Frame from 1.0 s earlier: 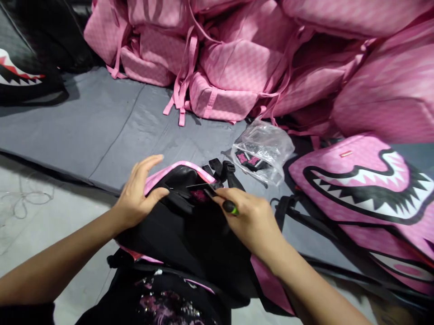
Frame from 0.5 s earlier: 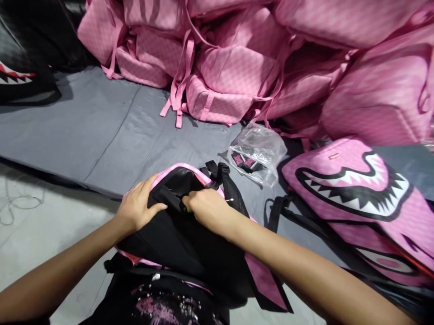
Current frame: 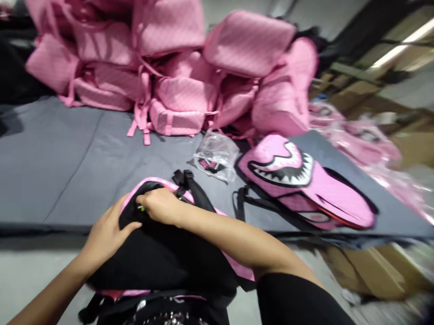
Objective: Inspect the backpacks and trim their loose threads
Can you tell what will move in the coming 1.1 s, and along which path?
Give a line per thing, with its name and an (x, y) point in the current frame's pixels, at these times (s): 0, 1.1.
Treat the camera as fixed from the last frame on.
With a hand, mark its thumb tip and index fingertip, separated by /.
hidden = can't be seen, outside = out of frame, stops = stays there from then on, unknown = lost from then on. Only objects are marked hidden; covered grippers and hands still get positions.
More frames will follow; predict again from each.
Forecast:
pink backpack with black back panel: (166, 242) (191, 221)
left hand: (140, 218)/(133, 194) (202, 163)/(199, 150)
right hand: (148, 206)/(143, 208) (231, 175)/(228, 164)

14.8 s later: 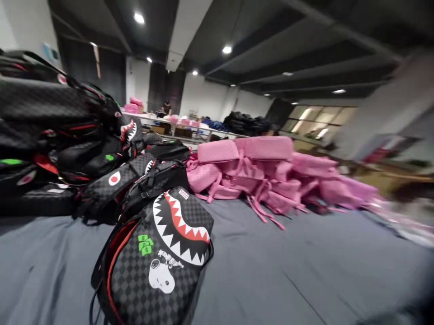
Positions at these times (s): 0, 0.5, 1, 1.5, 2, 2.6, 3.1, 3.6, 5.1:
yellow air blow gun: hidden hidden hidden hidden outside outside (349, 302) (280, 290) (325, 267)
black checkered shark backpack: (157, 257) (157, 257) (157, 257) (157, 257) (176, 256) (248, 298) (228, 264) (241, 298) (234, 290)

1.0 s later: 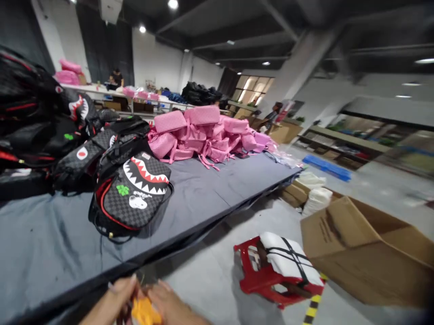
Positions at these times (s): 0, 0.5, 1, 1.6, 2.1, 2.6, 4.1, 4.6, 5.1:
yellow air blow gun: (145, 311) (279, 229) (260, 211) (243, 195) (226, 182) (201, 188) (221, 172) (231, 183) (240, 198)
black checkered shark backpack: (133, 194) (133, 194) (147, 193) (193, 204) (182, 193) (189, 203) (185, 201) (186, 199) (186, 197)
left hand: (148, 266)/(149, 279) (177, 228)/(168, 207) (164, 197)/(167, 192) (181, 194)/(172, 197) (186, 199)/(176, 197) (174, 205)/(181, 213) (220, 215)/(209, 203) (203, 198)/(202, 199) (197, 201)/(191, 199)
right hand: (143, 324)/(139, 296) (281, 232)/(262, 236) unknown

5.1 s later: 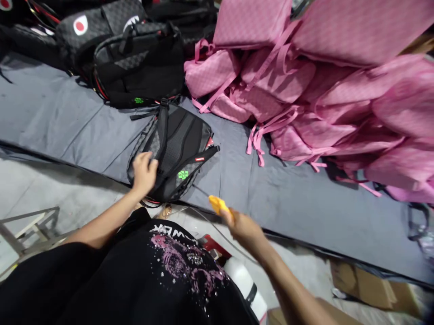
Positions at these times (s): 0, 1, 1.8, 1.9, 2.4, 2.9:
yellow air blow gun: (219, 207) (192, 206) (179, 228) (178, 225) (200, 232) (196, 201)
black checkered shark backpack: (171, 153) (175, 156) (182, 146) (182, 147) (179, 149) (179, 156)
left hand: (157, 163)/(157, 157) (151, 156)/(162, 162) (154, 151)/(168, 162) (155, 152)/(169, 162) (152, 151)/(167, 163) (155, 157)/(164, 169)
right hand: (222, 208)/(224, 216) (193, 212)/(189, 216) (179, 235)/(176, 240) (178, 231)/(175, 236) (201, 230)/(190, 241) (204, 201)/(188, 210)

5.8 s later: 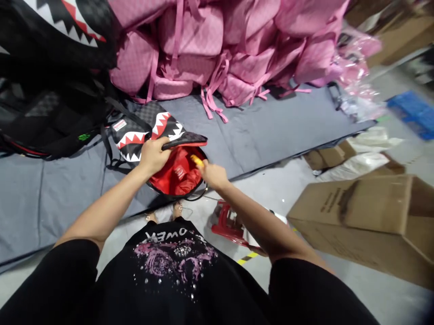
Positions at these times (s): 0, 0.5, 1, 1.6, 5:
yellow air blow gun: (197, 162) (216, 189) (222, 196) (228, 207) (211, 176)
black checkered shark backpack: (161, 149) (169, 170) (180, 167) (181, 164) (266, 125)
black checkered shark backpack: (54, 32) (54, 32) (54, 32) (54, 32) (105, 112)
left hand: (170, 151)/(171, 153) (160, 155)/(164, 154) (193, 157)/(195, 159) (191, 155)/(189, 156) (107, 147)/(96, 134)
right hand: (192, 168)/(198, 166) (206, 182)/(210, 188) unknown

